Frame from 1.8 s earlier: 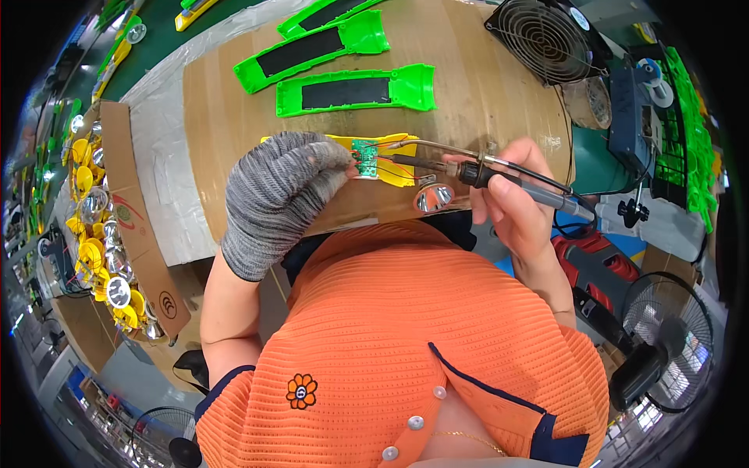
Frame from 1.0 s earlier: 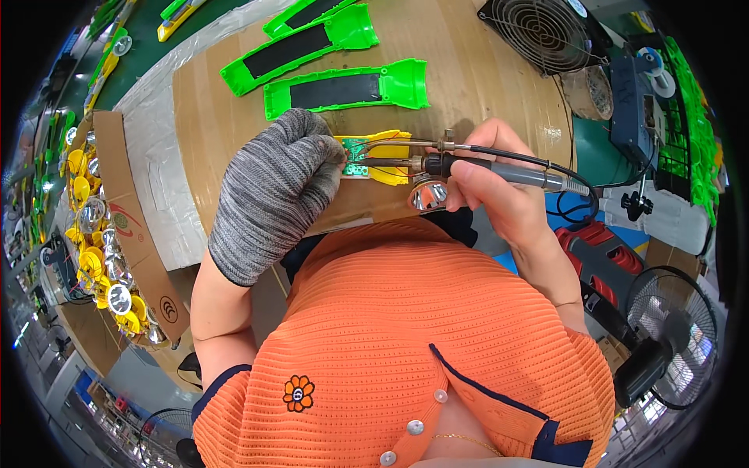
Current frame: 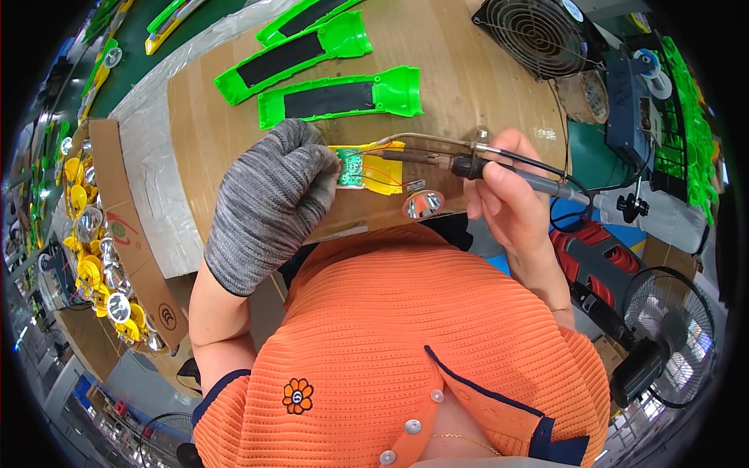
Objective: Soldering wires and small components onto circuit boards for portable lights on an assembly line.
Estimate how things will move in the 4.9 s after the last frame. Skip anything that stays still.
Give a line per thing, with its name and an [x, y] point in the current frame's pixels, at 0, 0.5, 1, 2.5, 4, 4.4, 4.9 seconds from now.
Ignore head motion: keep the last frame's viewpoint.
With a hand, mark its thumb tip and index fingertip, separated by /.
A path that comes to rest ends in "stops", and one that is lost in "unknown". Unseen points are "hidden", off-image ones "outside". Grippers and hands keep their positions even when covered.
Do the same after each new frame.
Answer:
soldering iron with solder feed tube: [472, 167] [525, 141] [459, 100] [458, 132] [504, 134] [504, 132] [522, 142]
yellow light body with circuit board and reflector: [346, 167] [383, 165] [394, 171] stops
green shell with black solar panel: [338, 98] [338, 98] [338, 100] [403, 133] [407, 130] [405, 128] [393, 124]
left hand: [322, 176]/[328, 167] [376, 166]/[388, 146] [289, 123]/[290, 109] [334, 129]/[345, 116] [337, 131]/[348, 115] [351, 163]/[363, 146] [395, 140]/[397, 128]
right hand: [491, 166]/[495, 157] [547, 145]/[541, 143] [481, 108]/[484, 99] [473, 131]/[481, 130] [523, 139]/[523, 131] [525, 139]/[518, 136] [539, 148]/[537, 142]

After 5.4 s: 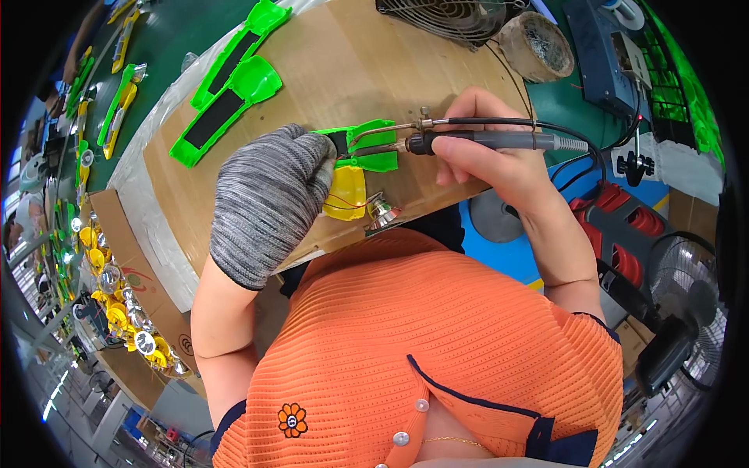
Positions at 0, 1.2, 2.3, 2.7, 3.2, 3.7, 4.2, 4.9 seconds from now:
soldering iron with solder feed tube: [426, 143] [439, 138] [432, 118] [438, 123] [419, 108] [446, 145] [411, 186] [362, 117]
green shell with black solar panel: [337, 144] [338, 143] [330, 143] [342, 143] [307, 122] [286, 134] stops
left hand: [328, 164]/[325, 151] [324, 159]/[320, 151] [335, 161]/[329, 154] [323, 157]/[320, 154] [295, 141]/[291, 133] [223, 211]/[229, 193] [249, 227]/[245, 216] [229, 166]/[234, 144]
right hand: [439, 146]/[449, 136] [456, 139]/[464, 132] [455, 123]/[455, 116] [455, 125]/[452, 125] [438, 114]/[437, 104] [463, 157]/[470, 143] [428, 193]/[438, 175] [385, 120]/[392, 103]

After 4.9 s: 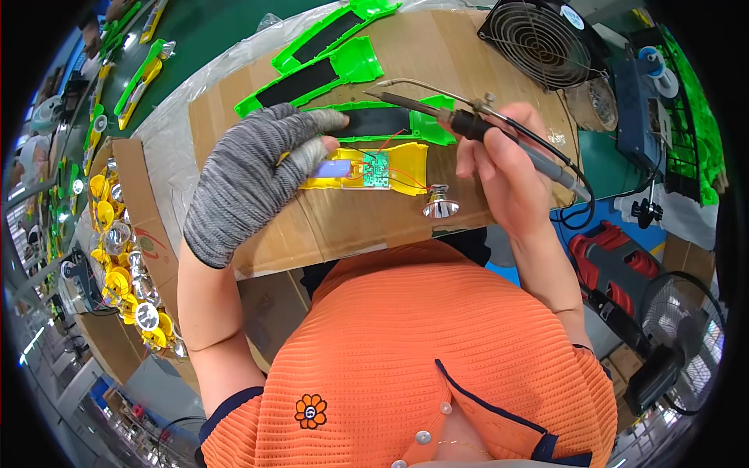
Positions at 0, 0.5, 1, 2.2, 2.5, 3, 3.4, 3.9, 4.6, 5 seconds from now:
soldering iron with solder feed tube: [472, 126] [446, 124] [405, 125] [409, 124] [403, 125] [399, 126] [402, 125] [502, 135] [639, 195] [540, 160]
green shell with black solar panel: [377, 122] [372, 127] [362, 129] [366, 126] [364, 126] [363, 126] [363, 126] [385, 123] [378, 122] [375, 123]
left hand: [319, 135]/[323, 116] [316, 136]/[310, 127] [310, 135]/[308, 126] [310, 137]/[307, 129] [311, 136]/[307, 127] [310, 137]/[309, 129] [309, 136]/[305, 131] [310, 129]/[308, 124] [311, 136]/[306, 127] [301, 150]/[297, 134]
right hand: [495, 135]/[498, 122] [464, 134]/[472, 118] [419, 128]/[430, 122] [420, 123]/[433, 119] [414, 124]/[428, 121] [410, 127]/[424, 123] [413, 125]/[424, 122] [521, 140]/[530, 136] [647, 209]/[642, 203] [553, 171]/[557, 163]

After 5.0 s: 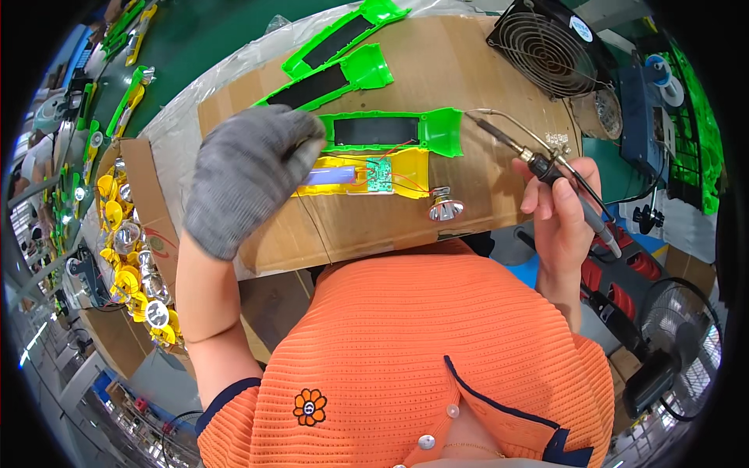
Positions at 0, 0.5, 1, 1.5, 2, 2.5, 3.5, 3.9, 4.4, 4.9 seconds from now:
soldering iron with solder feed tube: [545, 170] [507, 194] [485, 198] [464, 199] [459, 199] [461, 202] [543, 141] [551, 139] stops
yellow light body with circuit board and reflector: [364, 174] [364, 174] [379, 172] [382, 171] [383, 171] [384, 170] [371, 178] [322, 117] [205, 28] [169, 56]
green shell with black solar panel: [385, 131] [385, 131] [385, 131] [385, 131] [385, 131] [385, 131] [396, 136] [304, 110] [211, 15] [178, 35]
left hand: [314, 155]/[310, 139] [318, 207]/[329, 193] [359, 190]/[366, 177] [357, 185]/[366, 176] [358, 184]/[367, 174] [357, 183]/[366, 174] [349, 155]/[369, 118] [290, 149]/[294, 88] [193, 44]/[193, 12] outside
right hand: [558, 181]/[561, 173] [521, 203]/[526, 187] [502, 200]/[508, 192] [478, 205]/[490, 197] [471, 204]/[484, 195] [470, 212]/[485, 199] [559, 146]/[560, 147] [566, 145]/[568, 149] stops

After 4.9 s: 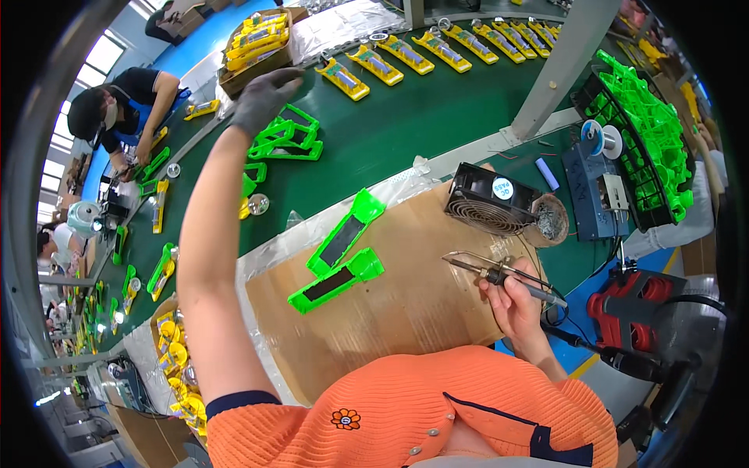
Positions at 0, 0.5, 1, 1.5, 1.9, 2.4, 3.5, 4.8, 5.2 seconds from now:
soldering iron with solder feed tube: [497, 275] [496, 277] [498, 269] [499, 267] [506, 274] [504, 293] [423, 324] [418, 327] [460, 296]
green shell with black solar panel: [335, 281] [335, 281] [335, 281] [371, 282] [369, 290] stops
green shell with black solar panel: [346, 233] [346, 233] [346, 233] [346, 233] [358, 235] [348, 264] stops
yellow light body with circuit board and reflector: [343, 78] [314, 89] [370, 340] [371, 344] [371, 344] [376, 341] [364, 336] stops
left hand: [296, 85]/[293, 76] [322, 85]/[300, 87] [356, 362]/[351, 337] [355, 279]/[337, 239] [351, 260]/[357, 225] [352, 364]/[357, 337] [357, 343]/[354, 338] stops
right hand: [510, 277]/[512, 276] [506, 280]/[508, 279] [513, 271]/[514, 275] [513, 270]/[516, 276] [517, 273]/[521, 279] [516, 296]/[513, 288] [432, 321]/[438, 314] [426, 327]/[434, 318] [473, 294]/[470, 286]

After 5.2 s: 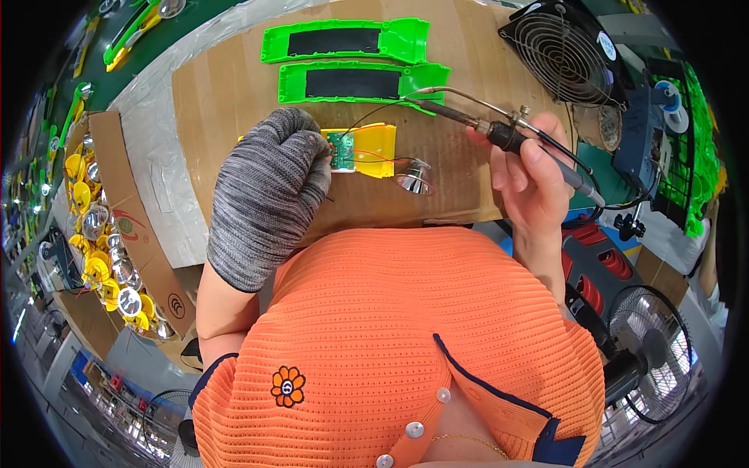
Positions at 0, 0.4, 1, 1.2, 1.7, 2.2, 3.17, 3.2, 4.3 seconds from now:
soldering iron with solder feed tube: [507, 137] [529, 126] [487, 100] [464, 90] [456, 107] [452, 105] [425, 129] [423, 129] [447, 124]
green shell with black solar panel: [362, 84] [362, 84] [362, 89] [344, 85] [355, 108] [355, 116] [376, 121] [375, 122] [383, 124]
left hand: [324, 160]/[322, 150] [338, 143]/[339, 125] [314, 93]/[321, 77] [283, 99]/[282, 81] [296, 111]/[296, 104] [295, 119]/[299, 117] [307, 118]/[313, 109] stops
right hand: [530, 143]/[525, 132] [553, 136]/[548, 125] [502, 110]/[495, 109] [475, 98]/[474, 98] [464, 114]/[465, 113] [462, 112]/[462, 108] [446, 128]/[453, 124] [445, 129]/[452, 124] [464, 129]/[470, 125]

